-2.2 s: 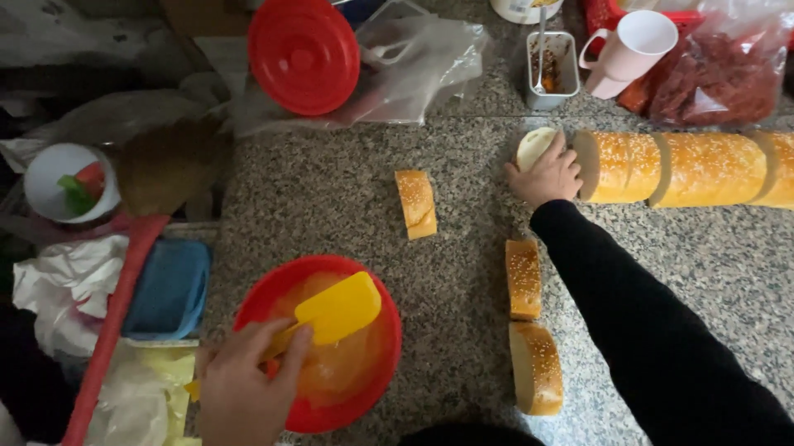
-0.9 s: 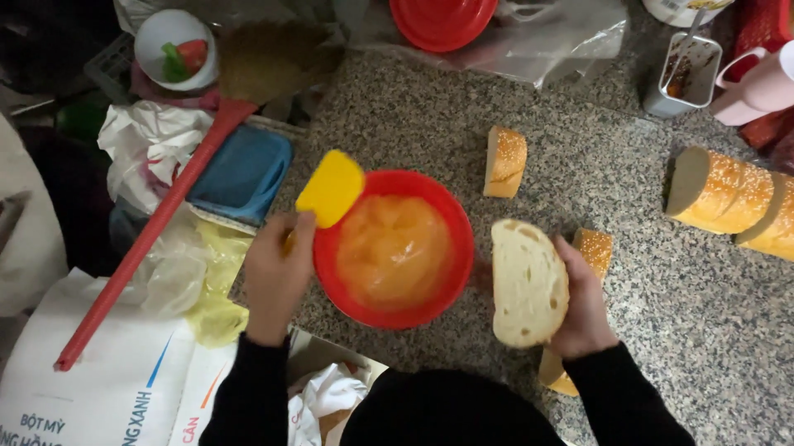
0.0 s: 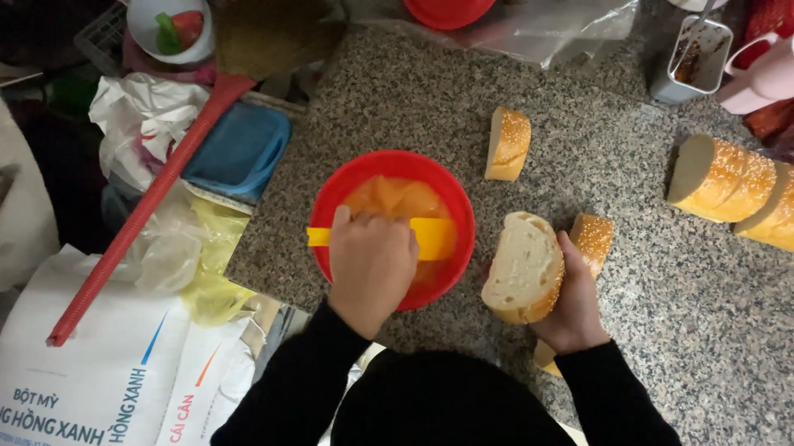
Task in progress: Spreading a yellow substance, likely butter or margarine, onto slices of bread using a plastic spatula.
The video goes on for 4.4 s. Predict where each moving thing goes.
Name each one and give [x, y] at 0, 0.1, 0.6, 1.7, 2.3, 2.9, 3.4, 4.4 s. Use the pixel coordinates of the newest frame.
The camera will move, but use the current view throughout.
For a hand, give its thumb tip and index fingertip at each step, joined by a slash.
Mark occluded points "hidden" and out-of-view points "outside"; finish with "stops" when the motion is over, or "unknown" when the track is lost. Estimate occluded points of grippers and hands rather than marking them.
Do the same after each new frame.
yellow plastic spatula: [418, 238] [416, 237] [468, 204] [466, 193] [476, 200] [475, 213] [421, 222] [421, 241]
sesame bread slice: [525, 266] [526, 271] [514, 261] [540, 275] [548, 281] [544, 287] [542, 271] [534, 265]
left hand: [411, 235]/[399, 246] [411, 235]/[396, 242] [439, 188]/[443, 200] [463, 180]/[433, 198] [476, 189]/[448, 209] [468, 202]/[447, 217] [405, 223]/[397, 221] [408, 240]/[398, 247]
right hand: [560, 226]/[510, 227] [562, 228]/[512, 230] [553, 215]/[505, 213] [595, 231]/[530, 225] [605, 234]/[530, 222] [595, 237]/[527, 225] [590, 233]/[529, 226] [587, 238]/[524, 229]

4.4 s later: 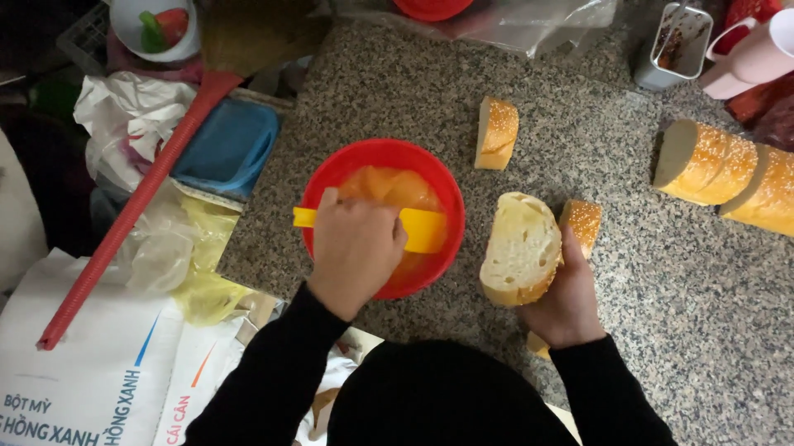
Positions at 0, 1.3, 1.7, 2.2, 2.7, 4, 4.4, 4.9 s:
yellow plastic spatula: [411, 228] [525, 210] [542, 232] [536, 253] [515, 212] [534, 202] [554, 216] [506, 255]
sesame bread slice: [522, 249] [509, 282] [512, 293] [528, 296] [528, 277] [530, 281] [529, 290] [559, 279]
left hand: [398, 227]/[389, 235] [521, 203]/[481, 189] [539, 224]/[500, 207] [492, 250]/[510, 232] [506, 204]/[475, 204] [530, 189]/[486, 186] [559, 205]/[505, 202] [514, 244]/[465, 256]
right hand: [573, 220]/[512, 214] [528, 224]/[485, 231] [541, 248]/[509, 256] [532, 250]/[501, 227] [555, 222]/[501, 239] [553, 226]/[512, 243] [551, 224]/[511, 230] [573, 221]/[519, 235]

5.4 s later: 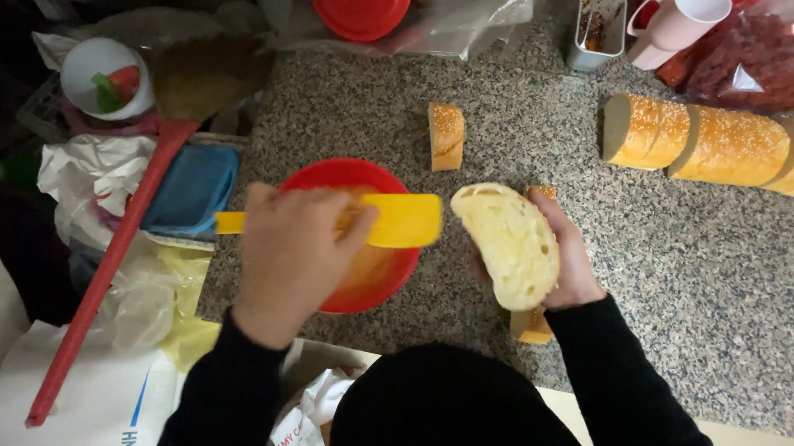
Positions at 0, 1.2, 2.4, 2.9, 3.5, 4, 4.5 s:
yellow plastic spatula: [383, 221] [354, 237] [368, 235] [358, 234] [418, 240] [374, 214] [416, 229]
sesame bread slice: [509, 244] [452, 224] [477, 253] [472, 248] [482, 245] [484, 259] [493, 270]
left hand: [375, 206]/[359, 220] [343, 232]/[330, 234] [350, 237]/[348, 245] [346, 229]/[336, 241] [405, 254]/[401, 233] [366, 208]/[353, 208] [411, 217]/[386, 246]
right hand: [534, 192]/[481, 205] [436, 245]/[480, 173] [508, 210]/[469, 217] [504, 200]/[462, 208] [513, 200]/[458, 202] [514, 208]/[476, 216] [512, 211]/[464, 227]

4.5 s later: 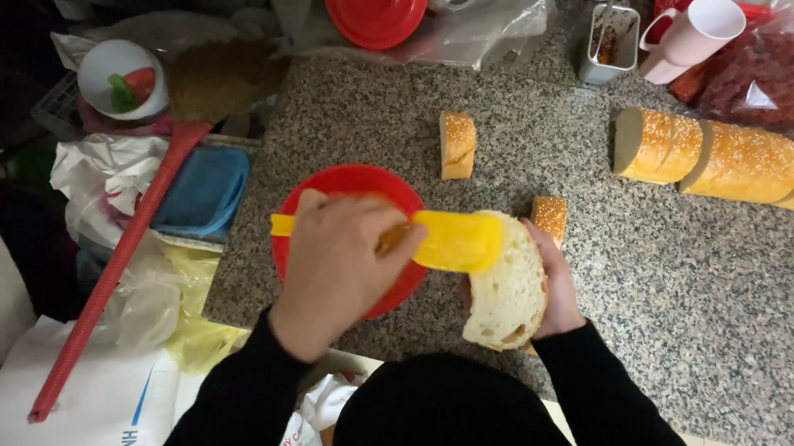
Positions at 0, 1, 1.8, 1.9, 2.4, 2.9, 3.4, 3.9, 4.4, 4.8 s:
yellow plastic spatula: [433, 238] [387, 236] [367, 247] [375, 253] [379, 248] [408, 235] [436, 274] [482, 273] [478, 243] [491, 283]
sesame bread slice: [506, 281] [498, 268] [492, 257] [494, 260] [498, 262] [481, 245] [483, 255] [491, 291] [487, 297] [495, 292]
left hand: [429, 226]/[402, 254] [357, 237]/[360, 247] [352, 248]/[343, 267] [360, 251]/[353, 268] [370, 245]/[359, 254] [396, 233]/[383, 230] [432, 273]/[393, 263] [452, 280]/[452, 257] [470, 234]/[437, 228] [486, 284]/[463, 255]
right hand: [527, 222]/[477, 237] [518, 226]/[478, 231] [525, 226]/[477, 229] [524, 228]/[477, 231] [528, 226]/[480, 228] [518, 205]/[465, 201] [502, 204]/[449, 213] [475, 300]/[466, 235] [454, 294]/[455, 241] [496, 305]/[478, 241]

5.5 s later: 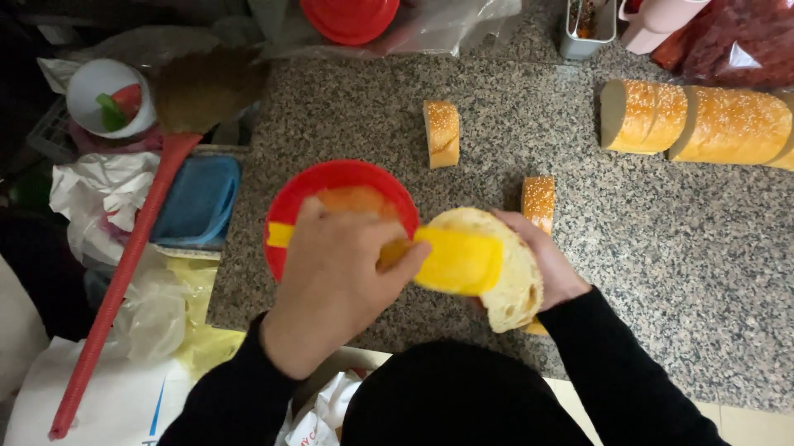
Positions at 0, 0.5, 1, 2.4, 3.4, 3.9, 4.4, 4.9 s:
yellow plastic spatula: [434, 256] [426, 255] [409, 257] [379, 226] [350, 228] [365, 230] [355, 229] [413, 210]
sesame bread slice: [502, 268] [545, 230] [583, 217] [574, 220] stops
sesame bread slice: [625, 115] [625, 115] [625, 115] [586, 107] [497, 167] [480, 230] [481, 235] [467, 249]
left hand: [431, 244]/[395, 268] [421, 238]/[404, 252] [401, 248]/[386, 255] [365, 219]/[354, 229] [329, 233]/[331, 237] [345, 244]/[347, 252] [337, 233]/[337, 242] [393, 218]/[396, 212]
right hand: [494, 211]/[454, 239] [570, 187]/[534, 188] [604, 186]/[588, 187] [580, 105]/[628, 92] [530, 129]/[484, 127] [501, 182]/[461, 194] [507, 185]/[463, 197] [490, 188]/[446, 202]

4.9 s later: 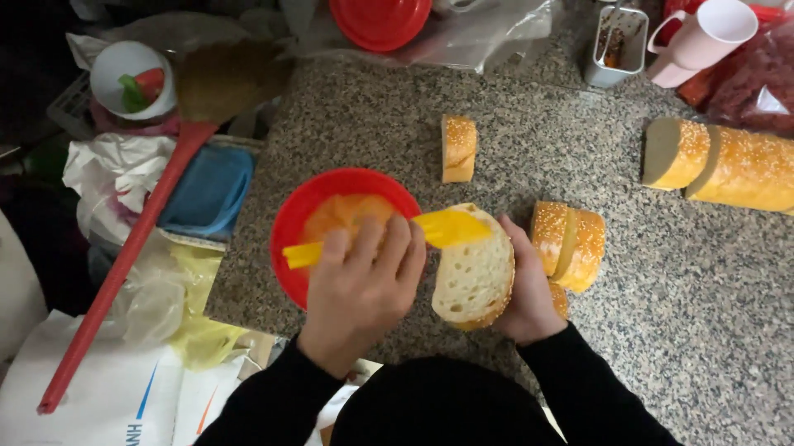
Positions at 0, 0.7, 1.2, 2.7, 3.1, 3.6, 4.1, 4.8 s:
yellow plastic spatula: [428, 230] [415, 243] [391, 232] [384, 247] [371, 245] [418, 242] [441, 280] [477, 278]
sesame bread slice: [474, 269] [486, 279] [493, 277] [495, 260] [481, 257] [475, 241] [478, 259] [490, 287]
left hand: [407, 237]/[410, 231] [405, 234]/[397, 235] [385, 223]/[372, 228] [350, 254]/[359, 262] [357, 246]/[351, 260] [399, 234]/[389, 233] [437, 277]/[413, 265] [471, 281]/[438, 256]
right hand: [504, 211]/[458, 220] [519, 223]/[479, 227] [529, 223]/[481, 218] [529, 225]/[485, 224] [524, 225]/[475, 229] [516, 205]/[460, 203] [501, 206]/[441, 219] [493, 233]/[461, 238]

